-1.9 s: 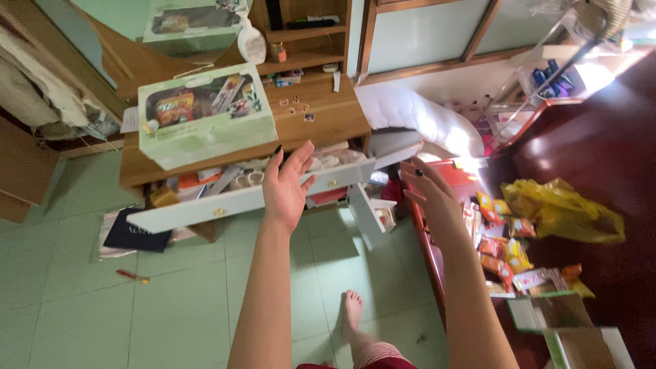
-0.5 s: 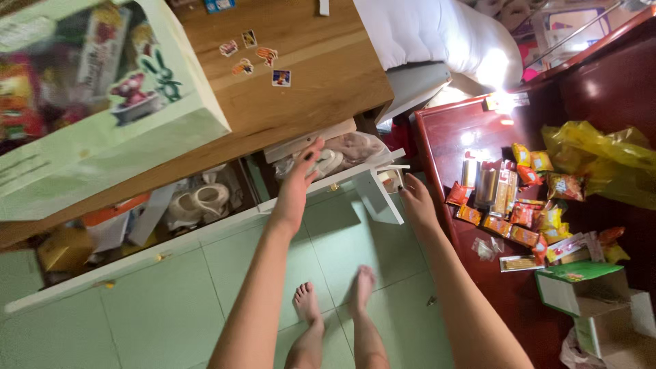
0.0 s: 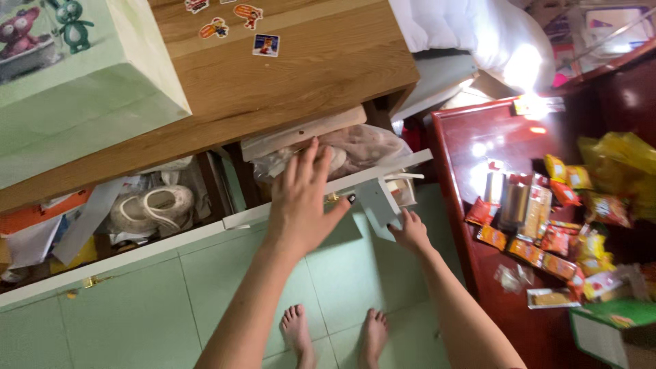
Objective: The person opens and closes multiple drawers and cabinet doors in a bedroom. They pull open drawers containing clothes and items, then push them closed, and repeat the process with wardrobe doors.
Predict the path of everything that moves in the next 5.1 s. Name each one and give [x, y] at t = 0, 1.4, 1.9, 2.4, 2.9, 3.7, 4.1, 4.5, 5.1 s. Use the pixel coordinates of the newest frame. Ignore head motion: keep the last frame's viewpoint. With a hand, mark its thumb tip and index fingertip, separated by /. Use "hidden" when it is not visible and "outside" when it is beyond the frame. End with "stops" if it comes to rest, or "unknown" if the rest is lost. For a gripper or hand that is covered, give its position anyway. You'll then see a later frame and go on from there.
small white cabinet door: [379, 208] [322, 205] [311, 203] [289, 205] [285, 209] [264, 242] stops
narrow white drawer: [333, 176] [333, 176] [333, 176] [333, 176] [333, 176] [333, 176] [327, 168] [331, 165] [338, 158]
left hand: [345, 198]/[324, 149] [294, 267]/[305, 237] [300, 258]/[293, 223] [282, 252]/[279, 216] [289, 244]/[275, 207] [309, 249]/[278, 206] [311, 253]/[272, 202] [299, 251]/[269, 197] [253, 247]/[264, 196]
right hand: [389, 227]/[405, 206] [308, 218]/[320, 212] [299, 209]/[315, 200] [309, 194]/[321, 172] [311, 199]/[321, 180] [358, 186]/[355, 177] [337, 191]/[339, 177] [334, 192]/[337, 180] [346, 183]/[345, 173]

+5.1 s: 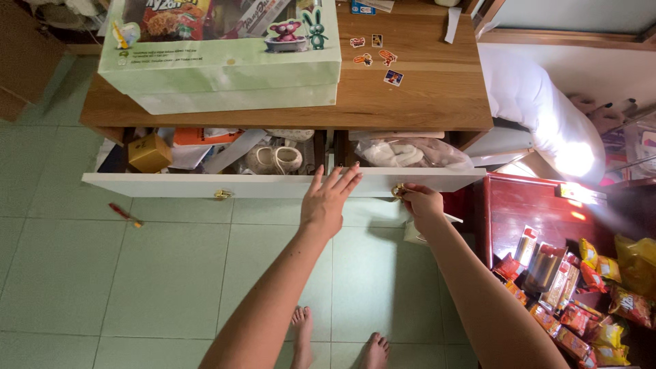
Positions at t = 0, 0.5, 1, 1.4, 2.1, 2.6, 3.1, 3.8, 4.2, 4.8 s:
narrow white drawer: [407, 172] [409, 163] [406, 154] [405, 147] [400, 144] stops
wide white drawer: [215, 174] [215, 174] [215, 174] [215, 174] [215, 174] [215, 174] [215, 174] [215, 174] [224, 174] [237, 172]
left hand: [337, 207]/[360, 172] [328, 185]/[358, 160] [331, 174]/[358, 147] [333, 172]/[358, 139] [335, 162]/[356, 138] [344, 166]/[349, 127] [355, 171]/[349, 148] [269, 213]/[250, 167] [186, 221]/[169, 194] [180, 177]/[181, 181]
right hand: [405, 194]/[407, 188] [398, 184]/[395, 178] [397, 190]/[395, 172] [401, 188]/[397, 164] [400, 181]/[396, 157] [398, 179]/[397, 149] [413, 176]/[421, 138] [337, 194]/[341, 156] [279, 222]/[280, 188] [265, 182]/[269, 188]

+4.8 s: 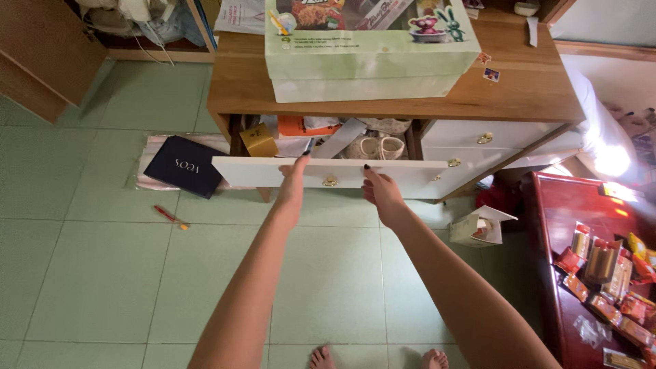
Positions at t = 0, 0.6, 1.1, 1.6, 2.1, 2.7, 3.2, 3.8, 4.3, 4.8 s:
wide white drawer: [328, 164] [331, 152] [332, 139] [331, 137] [330, 140] [330, 140] [330, 140] [330, 140] [330, 140] hidden
left hand: [306, 161]/[285, 170] [265, 131]/[263, 141] [266, 125]/[269, 129] [238, 112]/[264, 118] [247, 106]/[260, 121] [117, 84]/[166, 102] outside outside outside outside
right hand: [368, 171]/[366, 178] [367, 146]/[367, 156] [362, 136]/[367, 136] [364, 138]/[369, 134] [360, 146]/[372, 131] [310, 73]/[308, 75] outside outside outside outside

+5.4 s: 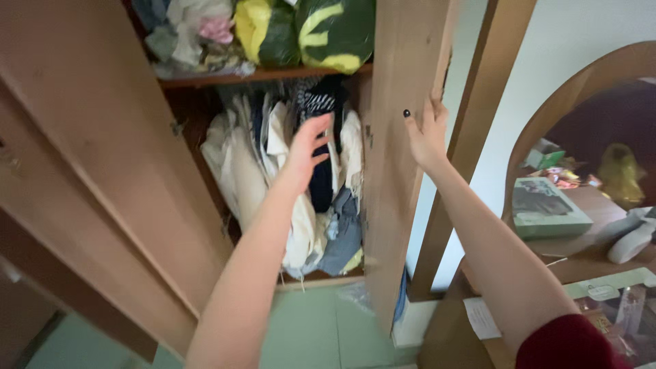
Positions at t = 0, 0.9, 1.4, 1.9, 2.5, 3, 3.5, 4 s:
wooden wardrobe door with gold handle: [403, 154] [387, 130] [345, 134] [322, 120] [285, 93] [280, 76] [287, 68] [298, 61]
left hand: [317, 121]/[329, 115] [412, 79]/[403, 49] [359, 82]/[366, 59] [335, 79]/[344, 61] [269, 72]/[273, 51] [259, 66]/[262, 44] [272, 86]/[265, 47] [249, 82]/[251, 69]
right hand: [408, 114]/[428, 90] [427, 85]/[408, 93] [370, 98]/[365, 96] [365, 80]/[372, 66] [302, 79]/[305, 65] [286, 73]/[290, 56] [285, 67]/[288, 53] [284, 63]/[286, 45]

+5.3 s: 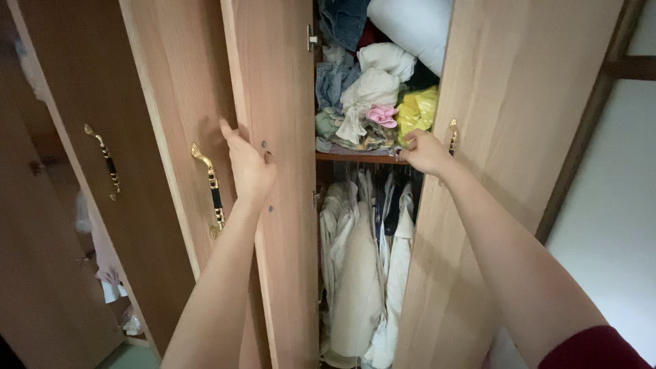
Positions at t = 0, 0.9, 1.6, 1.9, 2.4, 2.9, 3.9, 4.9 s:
wooden wardrobe door with gold handle: [497, 179] [497, 179] [497, 179] [497, 179] [504, 123] [506, 123] [473, 222] [473, 222]
wooden wardrobe door with gold handle: [282, 179] [340, 166] [358, 157] [366, 126] [371, 116] [371, 111] [358, 217] [358, 217]
left hand: [263, 156]/[220, 116] [347, 156]/[336, 124] [371, 168]/[382, 136] [384, 153]/[392, 127] [398, 153]/[407, 123] [404, 142]/[409, 122] [401, 198]/[409, 177] [354, 203]/[337, 169]
right hand: [402, 155]/[408, 138] [460, 172]/[473, 154] [405, 155]/[405, 132] [415, 159]/[417, 140] [429, 153]/[455, 137] [427, 152]/[470, 154] [435, 186]/[451, 166] [481, 226]/[502, 203]

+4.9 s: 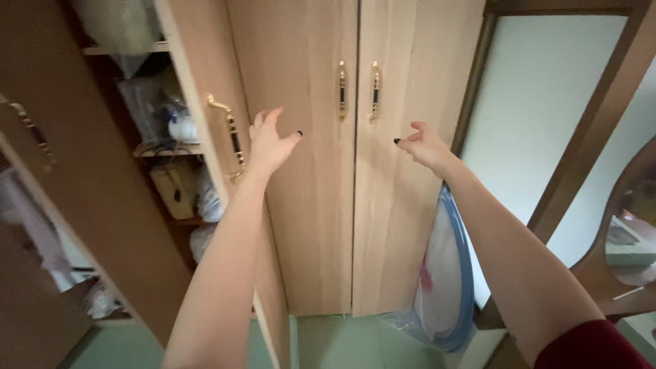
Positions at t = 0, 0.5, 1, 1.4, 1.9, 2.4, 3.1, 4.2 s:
wooden wardrobe door with gold handle: [226, 154] [226, 154] [191, 194] [183, 177] [98, 141] [48, 132] outside [102, 127]
left hand: [297, 137]/[279, 109] [216, 156]/[207, 135] [107, 174]/[91, 158] [79, 177]/[57, 159] [46, 166]/outside [37, 162]/outside [30, 173]/outside [1, 169]/outside
right hand: [400, 143]/[415, 124] [330, 158]/[340, 135] [250, 142]/[260, 133] [260, 150]/[268, 150] [221, 153]/[227, 153] [190, 156]/[200, 154] [135, 157]/[137, 148] [125, 138]/[123, 132]

